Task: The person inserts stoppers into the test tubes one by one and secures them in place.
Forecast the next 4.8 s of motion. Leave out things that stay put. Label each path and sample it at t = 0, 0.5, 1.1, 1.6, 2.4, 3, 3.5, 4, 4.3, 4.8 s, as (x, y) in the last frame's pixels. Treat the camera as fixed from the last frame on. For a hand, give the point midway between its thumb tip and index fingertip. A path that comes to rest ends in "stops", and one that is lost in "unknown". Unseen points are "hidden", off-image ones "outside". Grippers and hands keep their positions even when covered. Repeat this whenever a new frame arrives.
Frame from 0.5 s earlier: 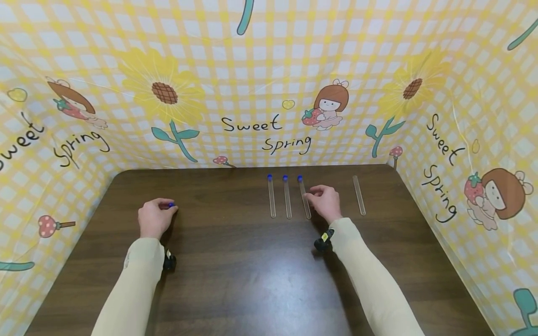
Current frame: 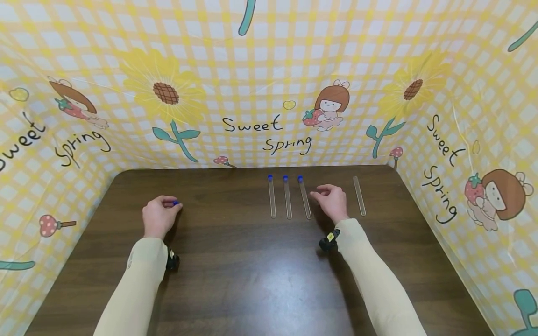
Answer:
blue stopper: (176, 203) (181, 202) (184, 202) (184, 201) (184, 201) (186, 202) (188, 202) stops
left hand: (172, 201) (178, 201) (180, 202) (179, 200) (178, 201) (181, 201) (184, 201) stops
right hand: (305, 191) (311, 189) (320, 189) (330, 188) (346, 189) (349, 193) stops

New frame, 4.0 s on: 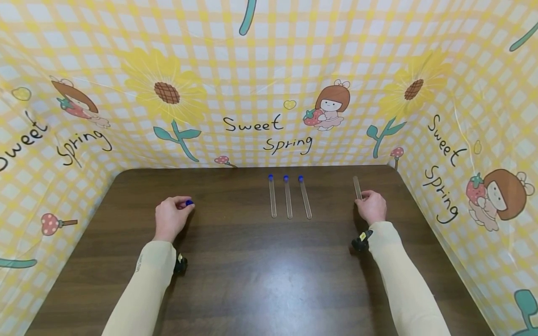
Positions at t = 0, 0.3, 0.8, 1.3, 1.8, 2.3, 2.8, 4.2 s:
blue stopper: (190, 203) (191, 202) (192, 202) (194, 199) (198, 199) (205, 197) (210, 194) (227, 188)
clear test tube: (359, 195) (360, 195) (357, 192) (354, 188) (349, 186) (344, 185) (336, 185) (314, 190)
left hand: (185, 201) (185, 201) (187, 200) (189, 197) (194, 197) (200, 194) (206, 191) (224, 186)
right hand: (349, 196) (349, 196) (348, 194) (346, 191) (340, 187) (332, 186) (325, 185) (303, 189)

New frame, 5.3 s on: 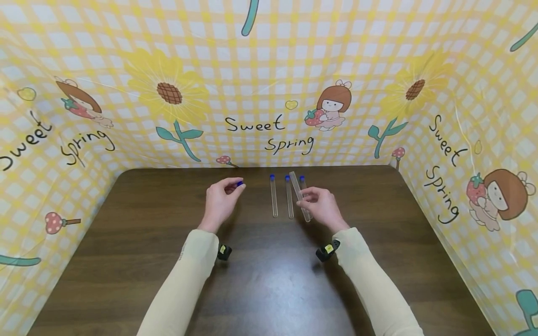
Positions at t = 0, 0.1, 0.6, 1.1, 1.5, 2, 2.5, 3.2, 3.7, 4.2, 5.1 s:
blue stopper: (240, 183) (240, 182) (246, 182) (250, 184) (254, 185) (255, 186) (257, 188) (258, 191) (260, 191) (259, 190) (258, 187)
clear test tube: (300, 196) (298, 197) (294, 202) (287, 207) (283, 211) (279, 213) (278, 214) (276, 215) (277, 215) (275, 214) (272, 212)
left hand: (235, 182) (237, 181) (242, 181) (246, 182) (250, 184) (251, 185) (253, 187) (253, 188) (258, 189) (257, 188) (255, 185)
right hand: (289, 198) (288, 199) (283, 203) (277, 210) (272, 213) (268, 216) (268, 217) (267, 218) (267, 217) (266, 216) (262, 213)

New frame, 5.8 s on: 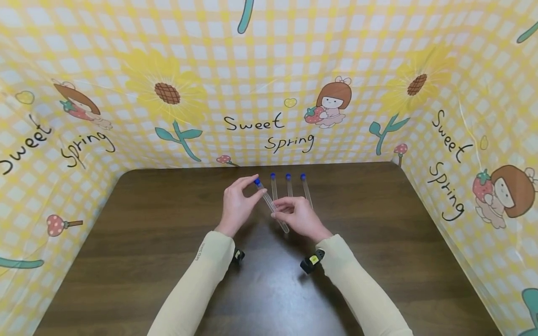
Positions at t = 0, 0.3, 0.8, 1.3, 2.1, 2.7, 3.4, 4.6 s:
blue stopper: (257, 182) (257, 182) (257, 183) (258, 181) (261, 182) (263, 175) (286, 167) (320, 170)
clear test tube: (273, 208) (273, 208) (274, 209) (274, 207) (274, 208) (277, 202) (294, 193) (326, 192)
left hand: (254, 182) (253, 184) (255, 185) (256, 184) (257, 185) (260, 178) (254, 177) (239, 181)
right hand: (263, 210) (263, 209) (263, 210) (263, 209) (263, 210) (266, 203) (284, 193) (315, 190)

